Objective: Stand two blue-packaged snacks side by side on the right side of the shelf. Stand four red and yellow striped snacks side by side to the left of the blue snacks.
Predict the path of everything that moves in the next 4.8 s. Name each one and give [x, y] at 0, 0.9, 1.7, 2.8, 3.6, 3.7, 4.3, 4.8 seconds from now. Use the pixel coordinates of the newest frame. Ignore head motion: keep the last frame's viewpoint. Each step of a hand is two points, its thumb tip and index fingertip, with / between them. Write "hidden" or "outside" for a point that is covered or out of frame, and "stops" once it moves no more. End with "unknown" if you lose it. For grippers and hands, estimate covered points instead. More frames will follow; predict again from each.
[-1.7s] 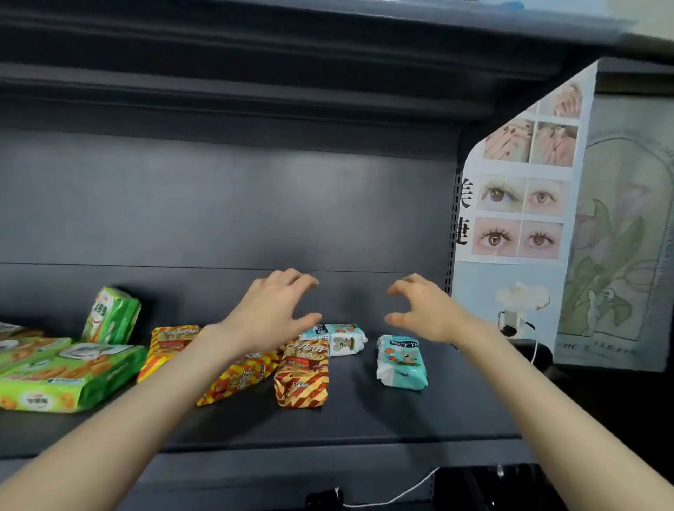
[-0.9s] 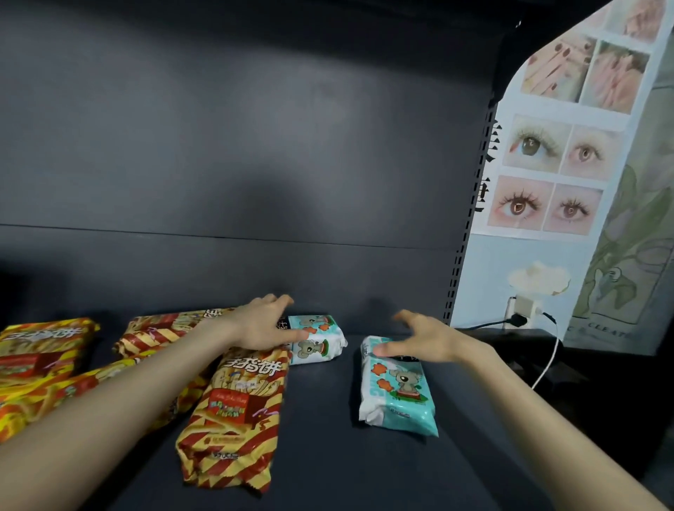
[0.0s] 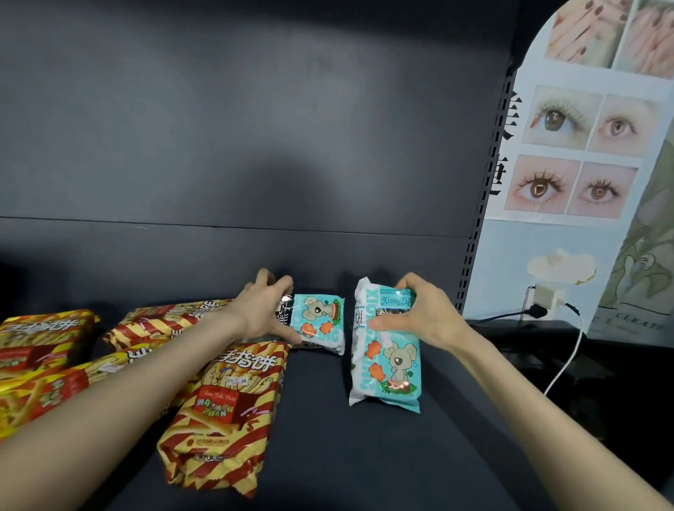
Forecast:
blue koala biscuit pack: [386, 346] [368, 325] [370, 313] [343, 306] [339, 305] [340, 305] [334, 303] [334, 303]
blue koala biscuit pack: [307, 320] [307, 329] [324, 304] [337, 260] [337, 259] [337, 258] [316, 290] [316, 290]
left hand: [302, 341]/[293, 290] [283, 330]/[282, 304] [313, 273]/[312, 253] [339, 298]/[328, 266] [335, 296]/[328, 273] [335, 295]/[326, 280] [298, 303]/[295, 284] [186, 371]/[184, 337]
right hand: [370, 324]/[398, 303] [356, 319]/[366, 293] [362, 297]/[373, 285] [333, 323]/[353, 273] [334, 348]/[340, 303] [336, 349]/[340, 312] [356, 344]/[362, 314] [268, 382]/[287, 347]

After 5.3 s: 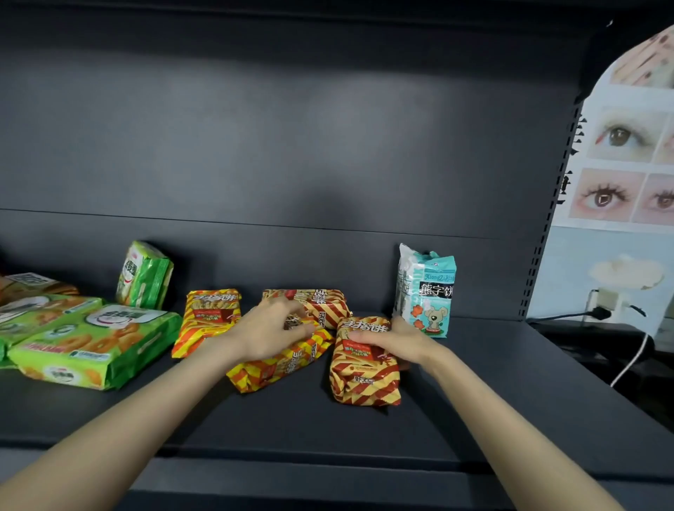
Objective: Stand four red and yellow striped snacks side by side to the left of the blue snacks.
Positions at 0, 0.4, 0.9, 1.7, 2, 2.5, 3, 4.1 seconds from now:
dark red striped biscuit bag: [365, 360] [366, 358] [361, 354] [357, 298] [367, 289] [359, 298] [356, 294] [362, 290]
dark red striped biscuit bag: [307, 306] [307, 303] [294, 300] [306, 261] [318, 241] [326, 284] [325, 279] [362, 245]
left hand: [317, 324]/[308, 311] [315, 301]/[294, 284] [306, 301]/[284, 280] [306, 249]/[285, 244] [318, 239]/[297, 225] [327, 283]/[318, 275] [325, 308]/[317, 265] [349, 324]/[347, 270]
right hand: [347, 333]/[381, 324] [350, 332]/[367, 335] [343, 329]/[361, 334] [343, 291]/[383, 250] [353, 286]/[391, 247] [349, 297]/[382, 260] [355, 284]/[376, 256] [363, 296]/[378, 262]

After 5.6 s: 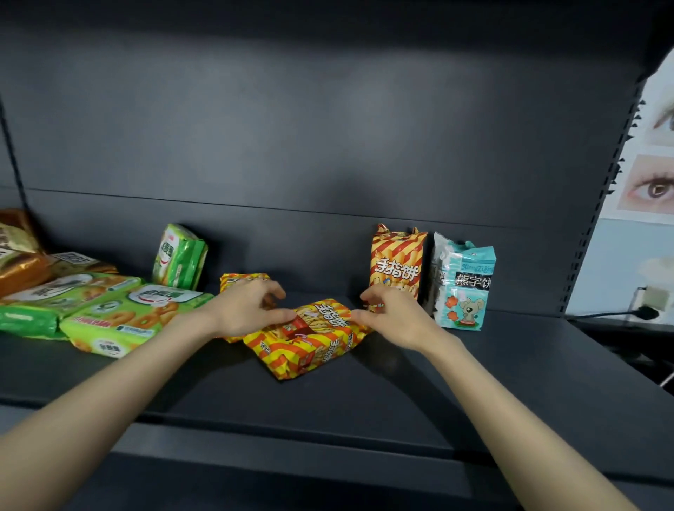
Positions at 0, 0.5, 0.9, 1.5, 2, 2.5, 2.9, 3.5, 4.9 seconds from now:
yellow striped biscuit bag: [306, 337] [300, 336] [308, 335] [310, 336] [302, 310] [303, 294] [305, 285] [312, 288] [328, 273]
yellow striped biscuit bag: [242, 295] [245, 299] [264, 305] [272, 302] [270, 289] [279, 280] [273, 275] [285, 275] [318, 233]
left hand: [298, 312]/[287, 295] [268, 314]/[257, 295] [267, 294]/[244, 286] [268, 306]/[257, 290] [254, 302]/[252, 271] [264, 289]/[259, 253] [284, 284]/[271, 254] [300, 327]/[283, 261] [325, 311]/[317, 273]
right hand: [348, 310]/[358, 290] [306, 321]/[342, 309] [313, 329]/[347, 307] [307, 328]/[348, 300] [299, 307]/[335, 248] [303, 292]/[333, 235] [303, 279]/[326, 233] [302, 278]/[330, 252] [331, 276]/[347, 252]

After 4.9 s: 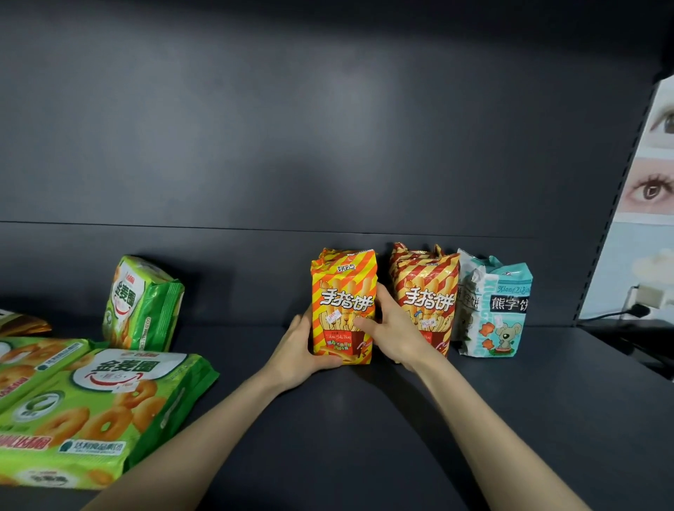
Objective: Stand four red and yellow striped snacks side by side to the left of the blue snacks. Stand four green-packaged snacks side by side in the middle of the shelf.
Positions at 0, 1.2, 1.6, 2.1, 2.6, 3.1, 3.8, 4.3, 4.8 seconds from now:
yellow striped biscuit bag: [324, 258] [328, 256] [328, 257] [288, 302] stops
green ring biscuit pack: [95, 413] [95, 413] [95, 413] [95, 413] [95, 413] [100, 418] [68, 388] [119, 375] [153, 380]
green ring biscuit pack: [26, 369] [26, 369] [26, 369] [26, 369] [26, 369] [26, 369] [34, 378] [78, 381] [113, 375]
left hand: [345, 357]/[327, 306] [350, 349]/[334, 318] [344, 345]/[324, 329] [276, 309]/[266, 283] [58, 388]/[41, 351] [11, 437]/[23, 392] outside/[18, 375] outside/[27, 363] [4, 421]/outside
right hand: [352, 313]/[364, 279] [359, 310]/[371, 295] [374, 305]/[383, 297] [335, 306]/[336, 284] [174, 351]/[180, 325] [95, 394]/[190, 343] [105, 388]/[143, 322] [135, 378]/[221, 280] [175, 378]/[255, 286]

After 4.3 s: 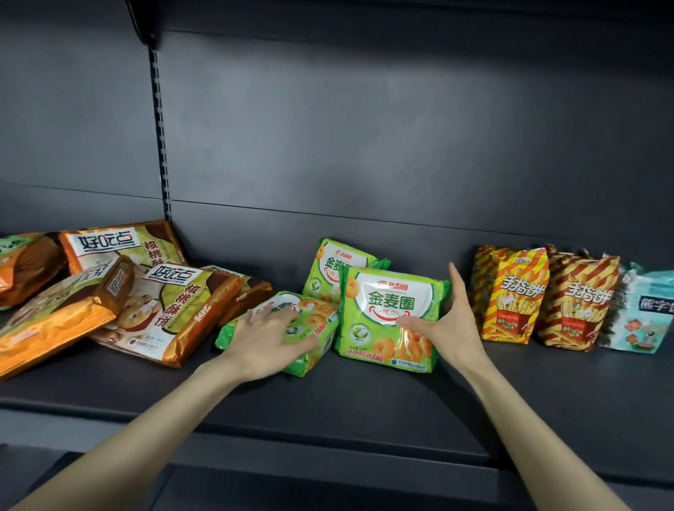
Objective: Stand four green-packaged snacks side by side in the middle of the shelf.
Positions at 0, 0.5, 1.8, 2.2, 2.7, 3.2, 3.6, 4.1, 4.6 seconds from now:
green ring biscuit pack: [391, 318] [413, 324] [390, 321] [392, 310] [362, 257] [363, 257] [368, 258] [368, 257] [366, 253]
green ring biscuit pack: [282, 330] [302, 330] [295, 324] [323, 324] [348, 307] [352, 305] [361, 301] stops
green ring biscuit pack: [340, 269] [340, 269] [340, 269] [340, 269] [342, 247] [354, 248] [363, 249] stops
left hand: [321, 335]/[302, 306] [320, 339]/[258, 299] [290, 325]/[274, 286] [323, 337]/[301, 287] [339, 322]/[326, 271] [343, 331]/[332, 280] [350, 326]/[345, 286] [340, 333]/[333, 274] [340, 325]/[331, 279]
right hand: [395, 323]/[444, 260] [422, 326]/[471, 267] [391, 315]/[404, 295] [389, 305]/[395, 284] [379, 316]/[387, 265] [375, 320]/[388, 269] [381, 315]/[387, 271] [378, 318]/[419, 253] [377, 311]/[413, 250]

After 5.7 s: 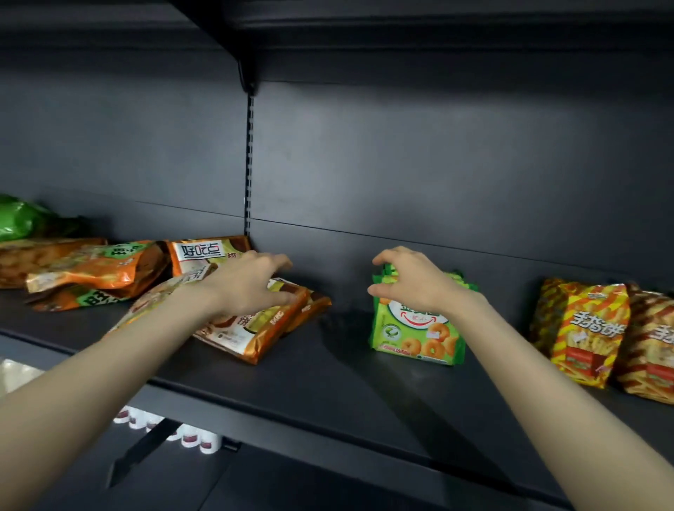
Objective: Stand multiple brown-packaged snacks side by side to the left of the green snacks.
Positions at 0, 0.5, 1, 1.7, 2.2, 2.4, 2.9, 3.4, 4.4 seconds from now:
brown walnut cookie pack: [158, 306] [158, 306] [192, 311] [224, 318] [243, 323] [242, 326] [257, 322] [273, 313] [278, 322]
brown walnut cookie pack: [253, 321] [253, 321] [254, 316] [259, 316] [270, 277] [251, 266] [262, 264] [276, 261] [277, 263]
brown walnut cookie pack: [309, 307] hidden hidden hidden hidden hidden hidden [268, 255] [277, 247]
left hand: [298, 291]/[293, 259] [183, 302]/[190, 266] [151, 300]/[147, 292] [183, 310]/[170, 297] [189, 335]/[195, 276] [189, 348]/[215, 291] [207, 331]/[220, 278] [234, 309]/[244, 280] [232, 313]/[241, 271]
right hand: [367, 285]/[372, 257] [253, 301]/[269, 278] [253, 288]/[301, 274] [218, 280]/[297, 275] [226, 324]/[300, 268] [229, 327]/[280, 260] [234, 336]/[270, 291] [259, 312]/[296, 283] [267, 314]/[302, 283]

